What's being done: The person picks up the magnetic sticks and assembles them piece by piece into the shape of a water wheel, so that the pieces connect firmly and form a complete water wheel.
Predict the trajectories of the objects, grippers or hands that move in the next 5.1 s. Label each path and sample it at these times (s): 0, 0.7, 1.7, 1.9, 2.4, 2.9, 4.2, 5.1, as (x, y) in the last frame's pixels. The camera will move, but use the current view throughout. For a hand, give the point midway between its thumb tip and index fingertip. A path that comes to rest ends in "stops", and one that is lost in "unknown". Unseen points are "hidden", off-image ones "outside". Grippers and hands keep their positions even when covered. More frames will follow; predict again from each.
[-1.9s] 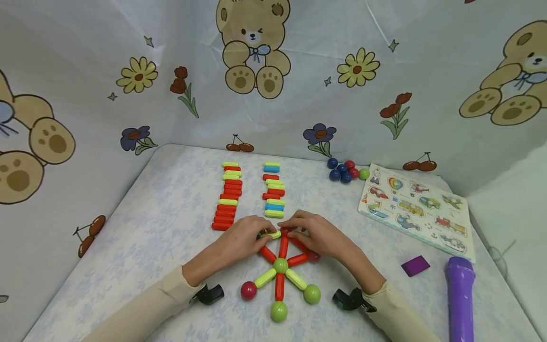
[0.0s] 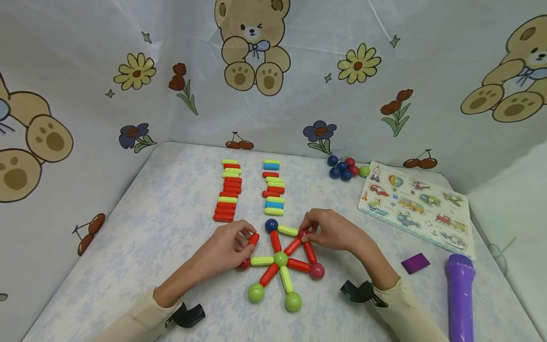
yellow-green magnetic stick: (288, 231) (292, 235) (307, 245) (310, 249) (312, 255) (312, 255) (309, 263) (313, 273)
red magnetic stick: (253, 241) (262, 233) (282, 228) (287, 229) (292, 231) (292, 231) (293, 234) (304, 242)
red magnetic stick: (223, 219) (223, 219) (224, 219) (224, 219) (226, 224) (248, 226) (265, 231) (277, 230)
left hand: (258, 243) (267, 234) (232, 225) (225, 226) (229, 228) (254, 228) (272, 234) (233, 218)
right hand: (306, 239) (309, 248) (302, 232) (306, 235) (311, 241) (311, 241) (312, 248) (296, 230)

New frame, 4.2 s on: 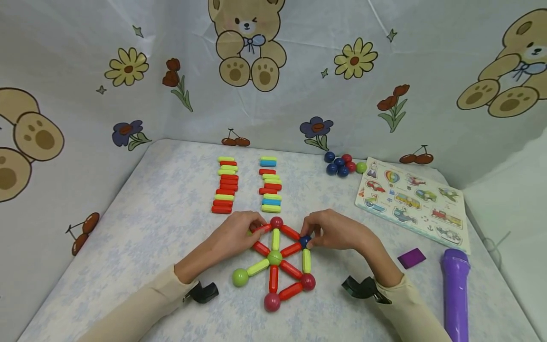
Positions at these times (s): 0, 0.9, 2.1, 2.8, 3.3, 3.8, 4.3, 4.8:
yellow-green magnetic stick: (306, 260) (310, 270) (307, 284) (307, 284) (304, 286) (291, 294) (287, 291) (279, 288)
red magnetic stick: (290, 232) (301, 239) (309, 249) (309, 249) (309, 252) (307, 263) (310, 268) (309, 271)
red magnetic stick: (262, 229) (274, 228) (286, 230) (287, 230) (288, 231) (293, 235) (303, 238) (307, 240)
red magnetic stick: (221, 210) (222, 210) (245, 227) (254, 236) (258, 236) (264, 230) (274, 226) (282, 223)
left hand: (269, 232) (230, 216) (251, 230) (261, 239) (264, 239) (270, 233) (258, 217) (230, 210)
right hand: (309, 245) (293, 228) (304, 236) (303, 234) (305, 238) (294, 229) (293, 226) (300, 227)

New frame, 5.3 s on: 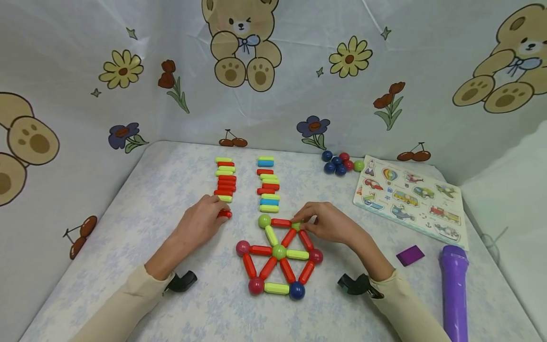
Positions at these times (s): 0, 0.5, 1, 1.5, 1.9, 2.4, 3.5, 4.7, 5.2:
red magnetic stick: (224, 214) (250, 229) (254, 231) (254, 234) (254, 234) (254, 233) hidden (251, 233) (251, 233)
yellow-green magnetic stick: (268, 208) (268, 208) (268, 208) (268, 208) (272, 208) (274, 203) (281, 245) stops
dark blue magnetic ball: (329, 168) (329, 168) (329, 168) (329, 168) (329, 168) (329, 168) (337, 169) (283, 230) (282, 234)
left hand: (230, 219) (256, 229) (260, 231) (262, 226) (276, 211) (279, 208) (285, 247) (266, 225) (225, 202)
right hand: (299, 227) (299, 227) (299, 227) (300, 227) (299, 227) (299, 227) (342, 169) (288, 234) (286, 239)

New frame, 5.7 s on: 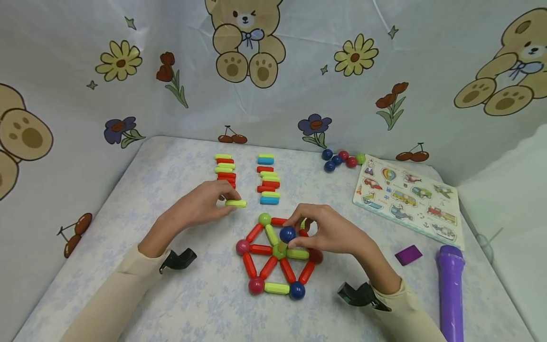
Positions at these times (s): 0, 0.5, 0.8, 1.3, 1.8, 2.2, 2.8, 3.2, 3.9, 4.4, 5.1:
yellow-green magnetic stick: (236, 203) (260, 232) stops
red magnetic stick: (223, 191) (223, 191) (223, 191) (223, 191) (222, 199) (236, 208) (246, 240) (245, 240) stops
dark blue magnetic ball: (329, 166) (329, 166) (329, 166) (329, 166) (329, 166) (329, 166) (329, 166) (329, 166) (329, 166) (329, 168) (271, 175)
left hand: (239, 207) (264, 238) (269, 242) (239, 199) (226, 202) (238, 215) (247, 244) (246, 244) (245, 246) stops
right hand: (290, 239) (288, 239) (287, 240) (287, 240) (287, 240) (287, 240) (287, 239) (287, 239) (329, 170) (331, 170) (275, 178)

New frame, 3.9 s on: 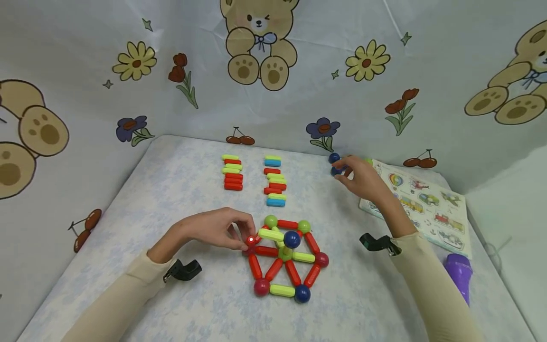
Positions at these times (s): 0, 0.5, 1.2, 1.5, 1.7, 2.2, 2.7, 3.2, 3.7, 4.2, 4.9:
dark blue magnetic ball: (336, 171) (337, 172) (281, 177) (243, 223) (249, 230) stops
red magnetic stick: (233, 187) (233, 187) (233, 187) (233, 187) (233, 187) (233, 187) (233, 186) (218, 201) (243, 240) (279, 259) (280, 259)
left hand: (252, 247) (249, 248) (249, 249) (251, 246) (252, 245) (249, 241) (236, 191) (222, 204) (250, 245) (290, 263) (239, 185)
right hand: (336, 174) (338, 173) (284, 181) (246, 225) (251, 233) (253, 236) (288, 237) (294, 243) stops

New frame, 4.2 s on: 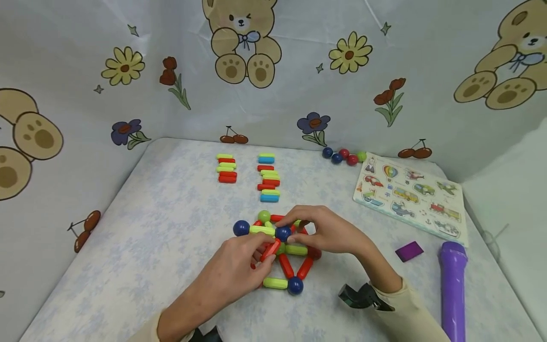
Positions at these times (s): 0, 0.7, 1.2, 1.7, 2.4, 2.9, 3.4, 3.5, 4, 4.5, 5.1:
magnetic stick-and-ball wheel assembly: (279, 249) (279, 248) (280, 248) (278, 247) (278, 248) (273, 249) (273, 249) (273, 249) (273, 249) (269, 251) (268, 251)
red magnetic stick: (227, 180) (227, 179) (216, 193) (214, 222) (258, 273) (257, 274) (256, 274) (256, 275) (257, 274) (249, 280) (253, 279)
dark blue magnetic ball: (336, 159) (336, 159) (336, 159) (336, 159) (336, 159) (336, 159) (335, 161) (335, 163) (299, 175) (250, 273) (255, 271)
left hand: (279, 254) (231, 183) (220, 198) (219, 227) (261, 278) (260, 281) (258, 279) (258, 279) (265, 272) (246, 265) (228, 195)
right hand: (286, 235) (285, 236) (285, 236) (284, 236) (285, 234) (336, 164) (340, 160) (339, 161) (303, 178) (254, 277) (258, 276)

